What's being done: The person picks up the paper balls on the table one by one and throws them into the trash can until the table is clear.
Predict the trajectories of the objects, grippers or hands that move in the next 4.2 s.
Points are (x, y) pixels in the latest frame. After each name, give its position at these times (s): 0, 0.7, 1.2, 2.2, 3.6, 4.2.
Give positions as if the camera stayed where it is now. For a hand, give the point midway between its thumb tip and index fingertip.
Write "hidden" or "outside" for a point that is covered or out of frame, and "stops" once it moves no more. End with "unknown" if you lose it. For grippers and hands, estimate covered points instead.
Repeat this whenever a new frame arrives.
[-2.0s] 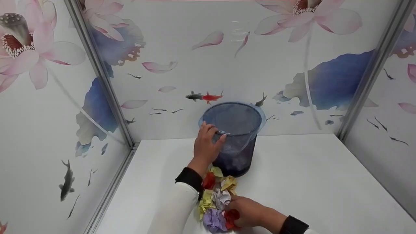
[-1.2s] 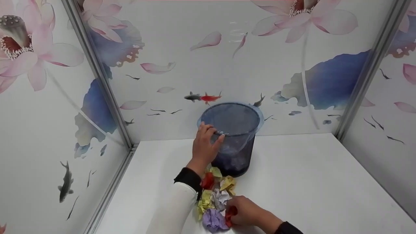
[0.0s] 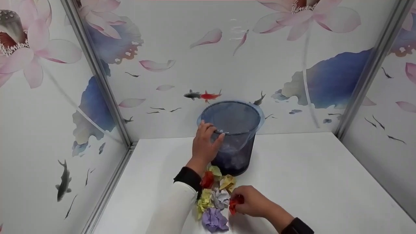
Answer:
red paper ball: (236, 203) (247, 151) (246, 114) (243, 120) hidden hidden
right hand: (236, 204) (247, 153) (246, 116) (246, 119) (241, 139) (241, 140)

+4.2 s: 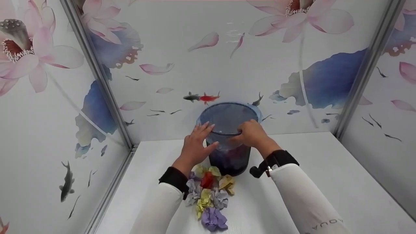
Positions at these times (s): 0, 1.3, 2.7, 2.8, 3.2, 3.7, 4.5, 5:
white paper ball: (191, 187) (192, 193) (191, 193) (192, 192) (189, 192) (194, 164) (219, 117) (223, 120)
left hand: (218, 135) (200, 194) (197, 194) (197, 194) (196, 192) (201, 163) (222, 118) (226, 120)

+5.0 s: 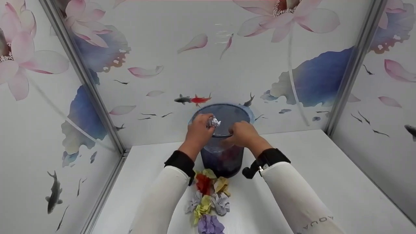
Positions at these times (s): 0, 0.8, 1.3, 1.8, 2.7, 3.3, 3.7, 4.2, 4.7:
small purple paper ball: (181, 181) (181, 181) (181, 181) (184, 183) (183, 179) (187, 150) (193, 126) (210, 117) (217, 115)
left hand: (217, 122) (197, 131) (186, 164) (187, 182) (188, 178) (191, 151) (197, 127) (213, 118) (220, 116)

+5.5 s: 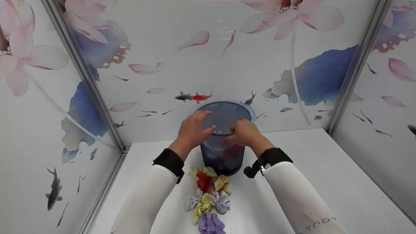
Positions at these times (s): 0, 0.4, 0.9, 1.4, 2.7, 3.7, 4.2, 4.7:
white paper ball: (194, 200) (194, 200) (194, 200) (194, 197) (184, 184) (187, 133) (198, 113) (211, 113)
left hand: (216, 121) (200, 146) (199, 187) (200, 202) (188, 188) (190, 134) (202, 115) (216, 119)

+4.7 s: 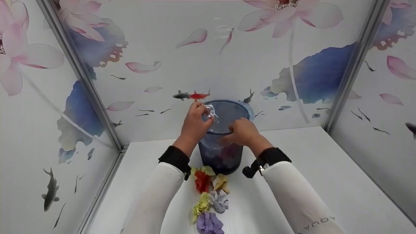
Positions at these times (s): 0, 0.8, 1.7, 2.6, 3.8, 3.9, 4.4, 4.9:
yellow paper ball: (202, 205) (202, 205) (202, 205) (202, 205) (202, 210) (202, 210) (199, 204) (193, 194)
large purple paper ball: (209, 223) (209, 223) (209, 223) (209, 223) (209, 223) (209, 223) (211, 219) (201, 208)
left hand: (214, 117) (216, 120) (203, 159) (204, 211) (200, 212) (200, 213) (196, 208) (193, 199)

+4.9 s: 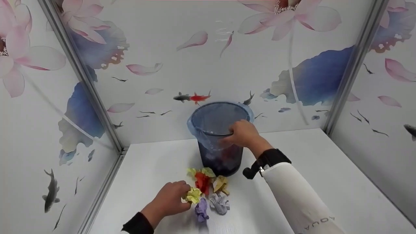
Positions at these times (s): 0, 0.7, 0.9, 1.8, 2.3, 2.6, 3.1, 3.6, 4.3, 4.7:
yellow paper ball: (193, 196) (191, 201) (190, 200) (190, 203) (186, 191) (186, 175) (182, 133) (203, 109) (217, 118) (217, 122)
left hand: (193, 200) (189, 202) (193, 201) (189, 204) (186, 193) (184, 180) (181, 139) (202, 116) (215, 123) (215, 126)

